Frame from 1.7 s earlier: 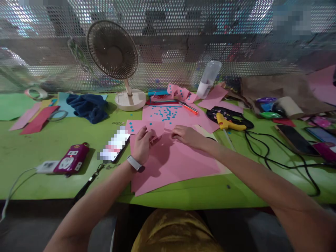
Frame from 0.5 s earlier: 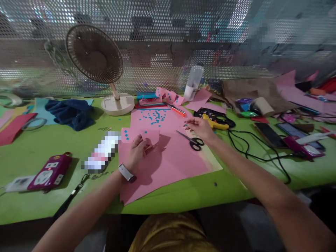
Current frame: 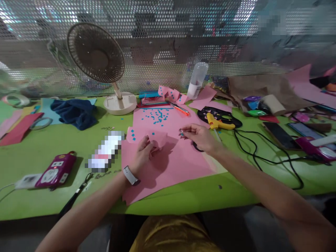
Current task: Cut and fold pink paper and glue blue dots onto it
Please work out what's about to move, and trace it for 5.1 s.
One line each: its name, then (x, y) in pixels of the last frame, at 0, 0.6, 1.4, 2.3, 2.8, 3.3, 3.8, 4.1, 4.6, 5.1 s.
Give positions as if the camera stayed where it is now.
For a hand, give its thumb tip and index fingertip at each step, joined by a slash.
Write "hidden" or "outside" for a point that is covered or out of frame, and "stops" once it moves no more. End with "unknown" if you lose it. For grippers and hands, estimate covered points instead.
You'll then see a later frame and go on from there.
yellow hot glue gun: (218, 124) (218, 124) (215, 123) (179, 138) (176, 140) (176, 139) (186, 132) (210, 119) (214, 126) (210, 127)
small blue paper dot: (182, 131) (173, 134) (159, 138) stops
right hand: (182, 133)/(181, 130) (160, 140)/(156, 139) (223, 129)/(221, 119) (178, 147)/(176, 145) (176, 149)/(174, 146) (177, 149)/(174, 146) (181, 144)/(180, 142) (209, 125)/(211, 119) (218, 129)/(217, 123) (163, 138)/(163, 139)

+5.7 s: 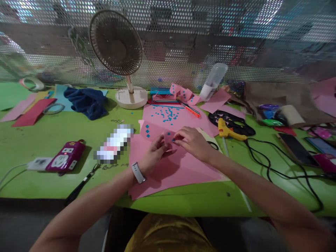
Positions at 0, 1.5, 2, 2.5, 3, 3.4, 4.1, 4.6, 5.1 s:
small blue paper dot: (173, 141) (181, 128) (170, 139) (170, 139) (170, 138) hidden hidden hidden hidden
right hand: (175, 140)/(174, 141) (181, 130)/(181, 132) (171, 139)/(172, 141) (171, 138)/(172, 140) stops

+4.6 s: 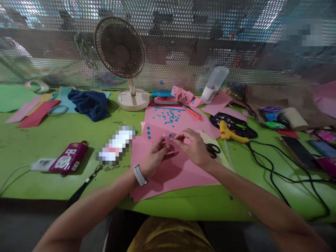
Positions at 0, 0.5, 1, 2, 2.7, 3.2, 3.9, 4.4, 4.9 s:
left hand: (174, 146)/(172, 141) (173, 144)/(172, 140) (169, 142)/(167, 138) (171, 143)/(171, 136) (171, 142)/(169, 140) (170, 140)/(170, 142) (168, 138)/(167, 145) (164, 134)/(165, 146) (173, 142)/(170, 146)
right hand: (173, 139)/(175, 142) (173, 138)/(175, 140) (169, 135)/(170, 138) (169, 136)/(171, 137) (169, 135)/(173, 132) (173, 135)/(174, 135) (172, 138)/(172, 138) (177, 135)/(177, 134) (194, 128)/(190, 127)

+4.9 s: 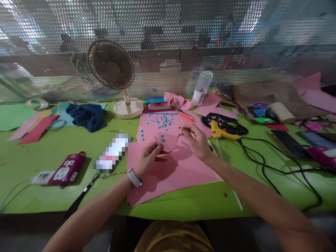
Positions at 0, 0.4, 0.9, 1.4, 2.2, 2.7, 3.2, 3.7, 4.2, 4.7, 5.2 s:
pink paper strip with blue dots: (156, 137) (150, 134) (152, 134) stops
yellow hot glue gun: (222, 133) (222, 133) (219, 131) (221, 128) (186, 143) (185, 145) (184, 146) (184, 145) (185, 145) (185, 146) (197, 139)
small blue paper dot: (163, 141) (157, 135) (159, 135) stops
left hand: (164, 145)/(162, 149) (160, 141)/(156, 145) (162, 142)/(159, 145) (160, 142)/(158, 146) (161, 141)/(160, 143) (161, 142)/(160, 143) (161, 142)/(161, 144) (161, 142)/(161, 144) (162, 142)/(162, 143) (161, 142)/(162, 143) (161, 143)/(160, 144)
right hand: (182, 130)/(180, 130) (210, 128)/(208, 127) (226, 138)/(222, 130) (226, 132)/(225, 126) (179, 150)/(180, 143) (178, 152)/(177, 146) (178, 152)/(178, 148) (179, 151)/(179, 148) (179, 151)/(178, 148) (179, 152)/(180, 148) (188, 144)/(187, 140)

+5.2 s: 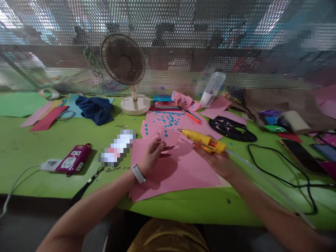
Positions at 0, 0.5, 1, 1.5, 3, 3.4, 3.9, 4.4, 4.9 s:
yellow hot glue gun: (205, 141) (232, 130) (231, 133) stops
right hand: (194, 146)/(193, 141) (229, 133)/(232, 128) (202, 125)/(201, 126) (181, 121)/(180, 123) (182, 119)/(182, 121) (171, 142)/(172, 144) (169, 144)/(169, 146) (170, 141)/(170, 143) (168, 141)/(169, 142)

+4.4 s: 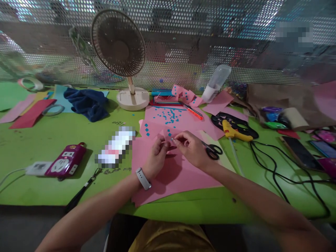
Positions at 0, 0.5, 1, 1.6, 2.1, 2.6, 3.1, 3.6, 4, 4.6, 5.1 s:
pink paper strip with blue dots: (162, 132) (159, 135) (158, 135) (158, 136) (158, 136) (160, 135) (164, 136) (165, 135) (162, 138) (181, 126) (181, 143)
small blue paper dot: (172, 139) (171, 139) (171, 139) hidden hidden (171, 141) (172, 144) (178, 140) (182, 138) (190, 133) (193, 146)
left hand: (172, 141)/(170, 143) (172, 141)/(169, 141) (172, 142)/(168, 142) (173, 141)/(169, 143) (173, 142)/(168, 143) (173, 142)/(169, 143) (175, 143)/(173, 145) (176, 143)/(172, 150) (175, 143)/(167, 153) (150, 125)/(157, 135) (166, 135)/(164, 125)
right hand: (175, 140)/(175, 142) (173, 140)/(173, 141) (172, 140)/(173, 141) (172, 141)/(173, 141) (171, 140)/(172, 141) (181, 135)/(183, 127) (181, 137)/(181, 139) (181, 139)/(182, 143) (178, 145)/(179, 147) (199, 126)/(200, 130) (196, 134)/(197, 138)

